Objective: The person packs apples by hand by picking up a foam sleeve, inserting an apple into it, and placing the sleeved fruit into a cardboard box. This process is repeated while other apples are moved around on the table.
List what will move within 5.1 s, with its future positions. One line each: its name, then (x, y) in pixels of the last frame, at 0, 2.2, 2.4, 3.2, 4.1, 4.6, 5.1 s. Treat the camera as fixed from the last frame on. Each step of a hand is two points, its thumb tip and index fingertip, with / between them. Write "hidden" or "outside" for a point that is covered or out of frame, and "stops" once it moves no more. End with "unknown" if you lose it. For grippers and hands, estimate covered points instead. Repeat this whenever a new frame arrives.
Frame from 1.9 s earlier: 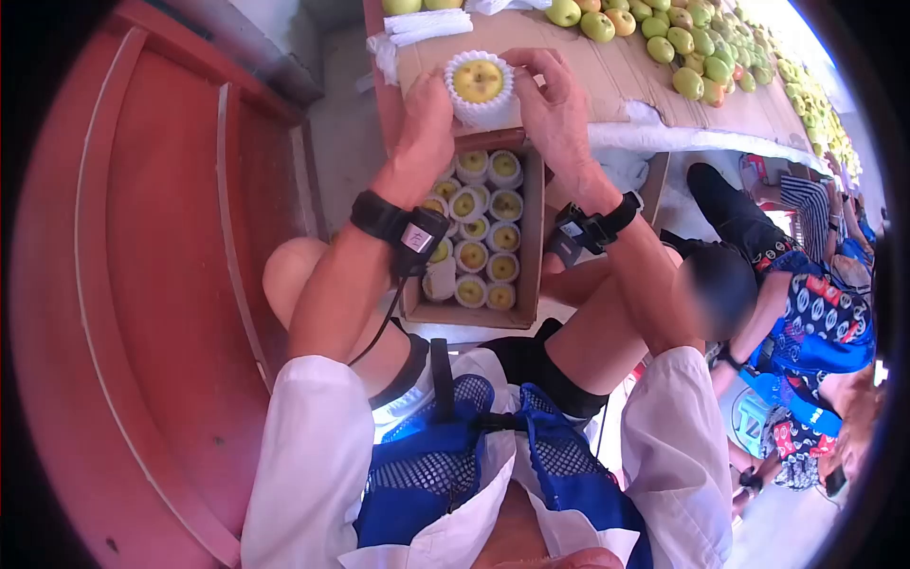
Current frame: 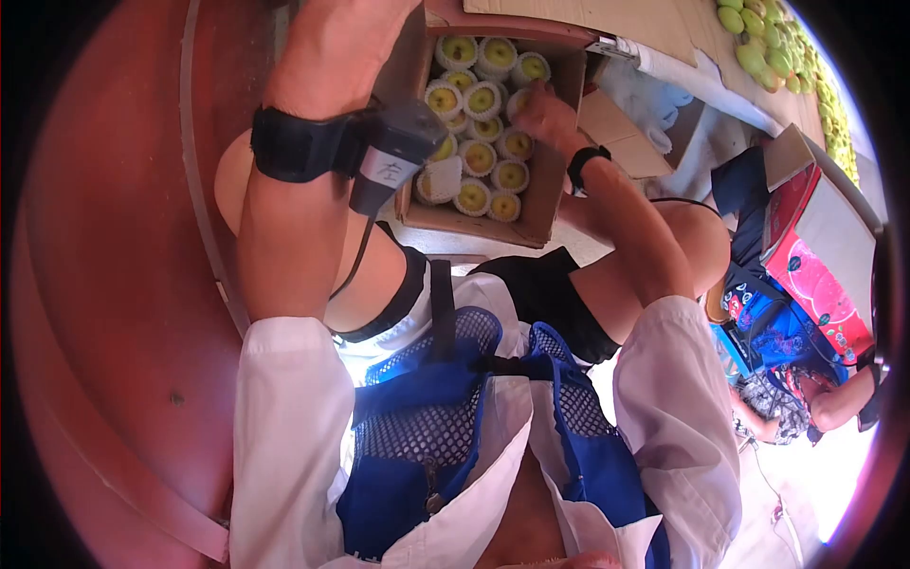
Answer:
white foam net sleeve: (442, 178) hidden (442, 88) outside (715, 23) (679, 42) (722, 31)

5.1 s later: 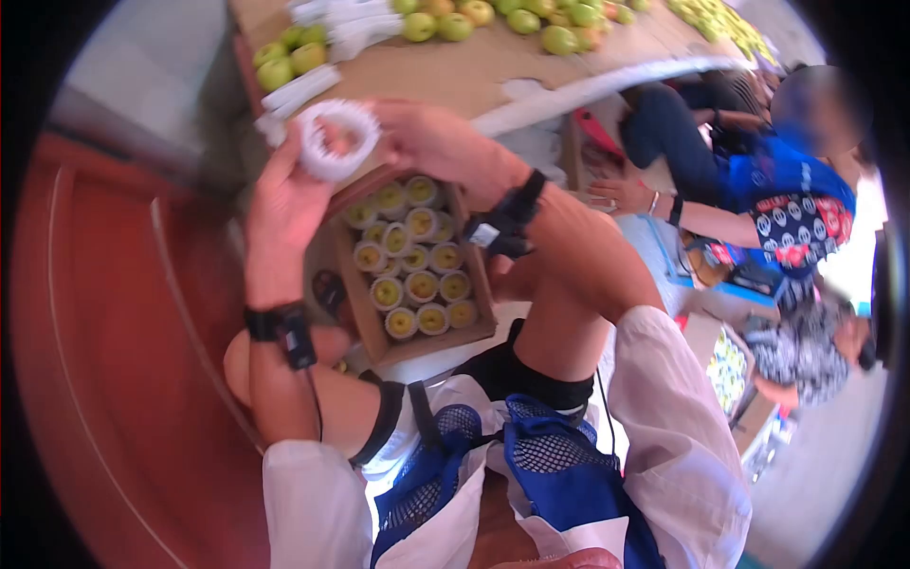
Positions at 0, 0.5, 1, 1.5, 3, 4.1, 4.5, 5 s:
white foam net sleeve: (337, 138) (317, 118) (343, 103) (327, 123) (328, 115) (344, 127) stops
green apple: hidden hidden (559, 9) (559, 9) (559, 9) (560, 13) (539, 8) (454, 15)
left hand: (285, 129)/(311, 119) (290, 109)/(311, 97) (282, 97)/(319, 98) (289, 101)/(322, 90) (294, 107)/(318, 97) (311, 116)/(337, 109) (313, 113)/(338, 106) (309, 112)/(334, 99)
right hand: (368, 114)/(354, 115) (324, 140)/(334, 111) (367, 81)/(344, 84) (352, 90)/(329, 105) (395, 67)/(387, 70) (549, 16)/(574, 8) (531, 18)/(553, 3) (455, 39)/(466, 9)

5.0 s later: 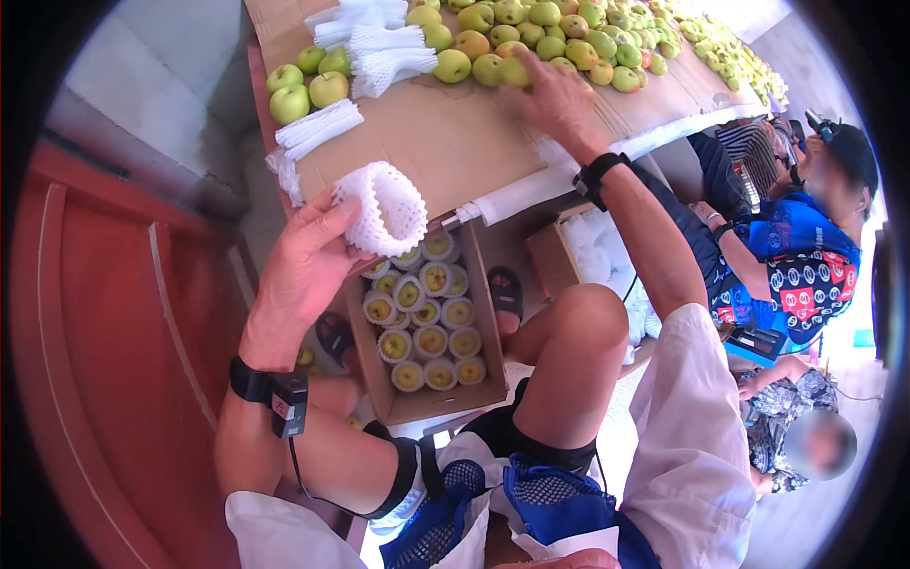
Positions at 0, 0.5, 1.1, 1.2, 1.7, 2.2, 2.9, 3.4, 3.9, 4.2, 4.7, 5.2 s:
white foam net sleeve: (380, 209) (372, 213) (374, 209) (375, 208) (356, 189) (346, 190) (343, 188) (339, 189) (338, 188) (330, 180) (316, 176) (290, 179)
red-yellow apple: (631, 104) (631, 104) (517, 84) (506, 87) (429, 128) (391, 162) (391, 162) (391, 162) (391, 162) (391, 162) (386, 164) (387, 189)
green apple: (516, 71) (466, 101) (438, 92) stops
yellow-green apple: (595, 99) (595, 99) (595, 99) (595, 99) (595, 99) (595, 99) (476, 171) (476, 141) stops
left hand: (346, 198)/(373, 172) (342, 204)/(368, 179) (347, 198)/(372, 175) (347, 195)/(372, 173) (337, 178)/(354, 166) (331, 179)/(344, 171) (326, 180)/(336, 167) (320, 180)/(331, 168) (316, 179)/(328, 168) (307, 173)/(320, 162) (288, 174)/(301, 159) (262, 179)/(280, 162)
right hand: (506, 89)/(520, 53) (479, 99)/(483, 63) (506, 89)/(525, 67) (498, 96)/(512, 72) (426, 147)/(425, 110) (429, 187)/(426, 120) (469, 204)/(461, 148) (462, 173)/(472, 116) (471, 167)/(479, 110) (477, 130)/(483, 86) (389, 172)/(364, 132) (402, 197)/(386, 148)

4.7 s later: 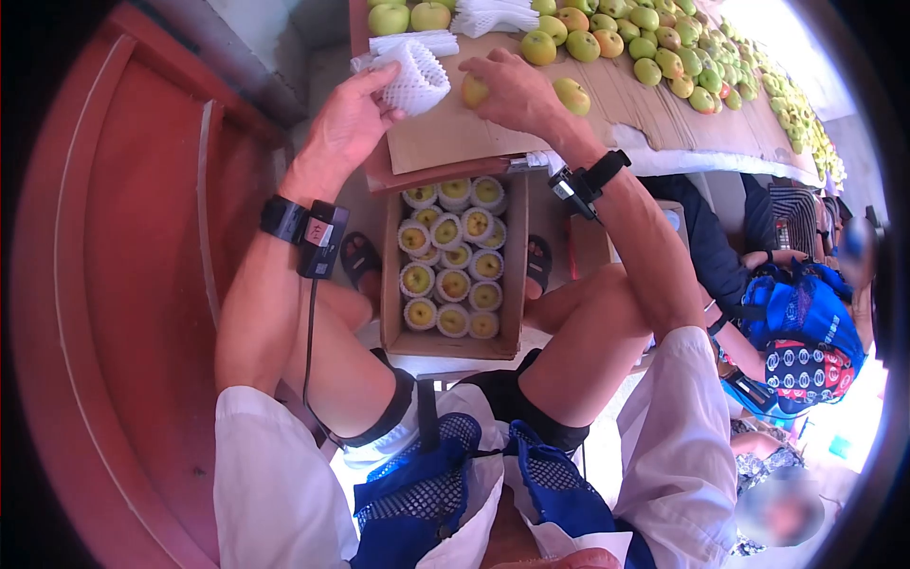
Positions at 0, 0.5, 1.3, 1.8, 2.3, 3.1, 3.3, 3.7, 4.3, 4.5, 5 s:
white foam net sleeve: (414, 77) (388, 70) (434, 75) (458, 93) (464, 93) (465, 87) (465, 99) (468, 94) (468, 77) stops
red-yellow apple: (479, 90) (480, 107) (466, 95) (466, 95) (466, 95) (471, 89) (466, 95) (468, 89) (466, 71) stops
left hand: (389, 64)/(402, 58) (363, 60)/(381, 55) (394, 64)/(422, 57) (432, 81)/(455, 81) (422, 76)/(449, 79) (436, 73)/(443, 71) (436, 80)/(436, 84) (429, 72)/(438, 79) (424, 58)/(435, 64) (422, 54)/(425, 63) (414, 63)/(434, 63)
right hand: (477, 100)/(463, 58) (487, 123)/(483, 76) (489, 57)/(470, 67) (493, 63)/(473, 72) (488, 67)/(465, 77) (486, 65)/(484, 72) (480, 68)/(487, 74) (492, 57)/(485, 67) (500, 34)/(489, 45) (499, 29)/(486, 42) (504, 32)/(482, 41)

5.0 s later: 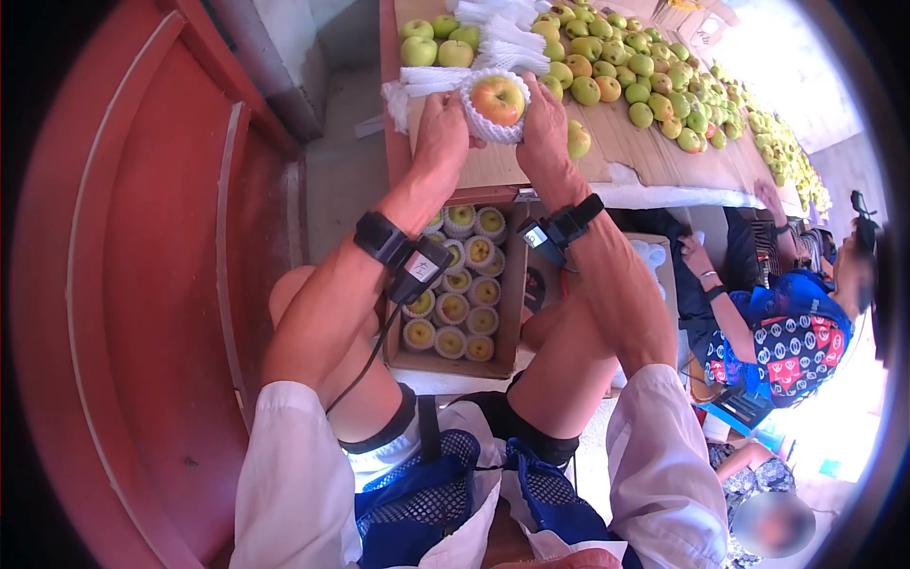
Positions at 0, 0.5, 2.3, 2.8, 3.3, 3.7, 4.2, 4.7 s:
white foam net sleeve: (496, 107) (513, 122) hidden hidden hidden hidden (496, 283) (496, 283)
red-yellow apple: (498, 101) (519, 122) hidden hidden hidden hidden (499, 282) (499, 282)
left hand: (457, 92)/(470, 95) (483, 108)/(497, 107) unknown

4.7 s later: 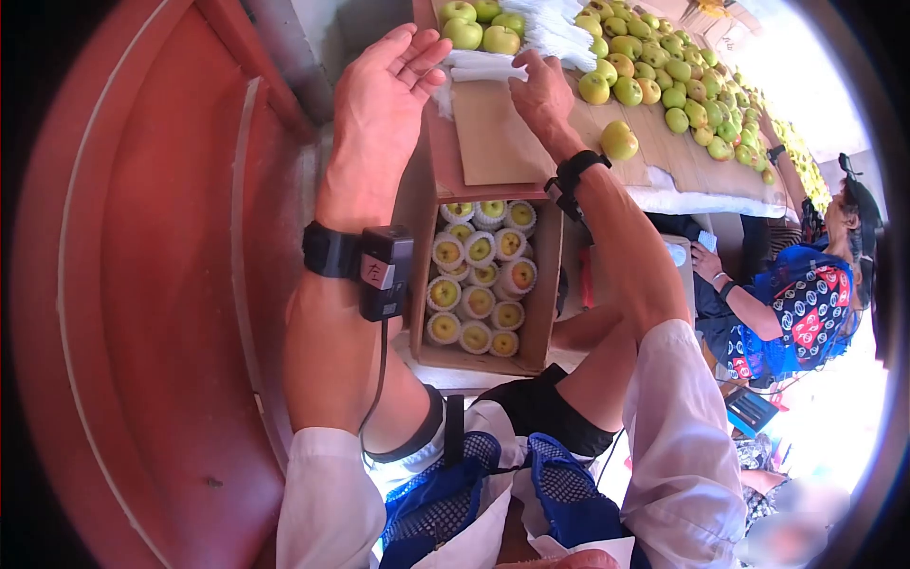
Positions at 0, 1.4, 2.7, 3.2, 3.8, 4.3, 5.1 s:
white foam net sleeve: (486, 64) (553, 54) (610, 68) (594, 62) (582, 71) (591, 68) (590, 80)
left hand: (402, 34)/(413, 31) (545, 55)/(531, 53) (603, 89)/(584, 63) (570, 79)/(565, 63) (552, 61)/(555, 63) (569, 68)/(572, 64) (558, 69)/(563, 70)
right hand: (517, 82)/(519, 63) (565, 74)/(557, 80) (597, 82)/(593, 75) (590, 88)/(589, 76) (599, 78)/(577, 79) (611, 76)/(593, 73) (608, 79)/(586, 76)

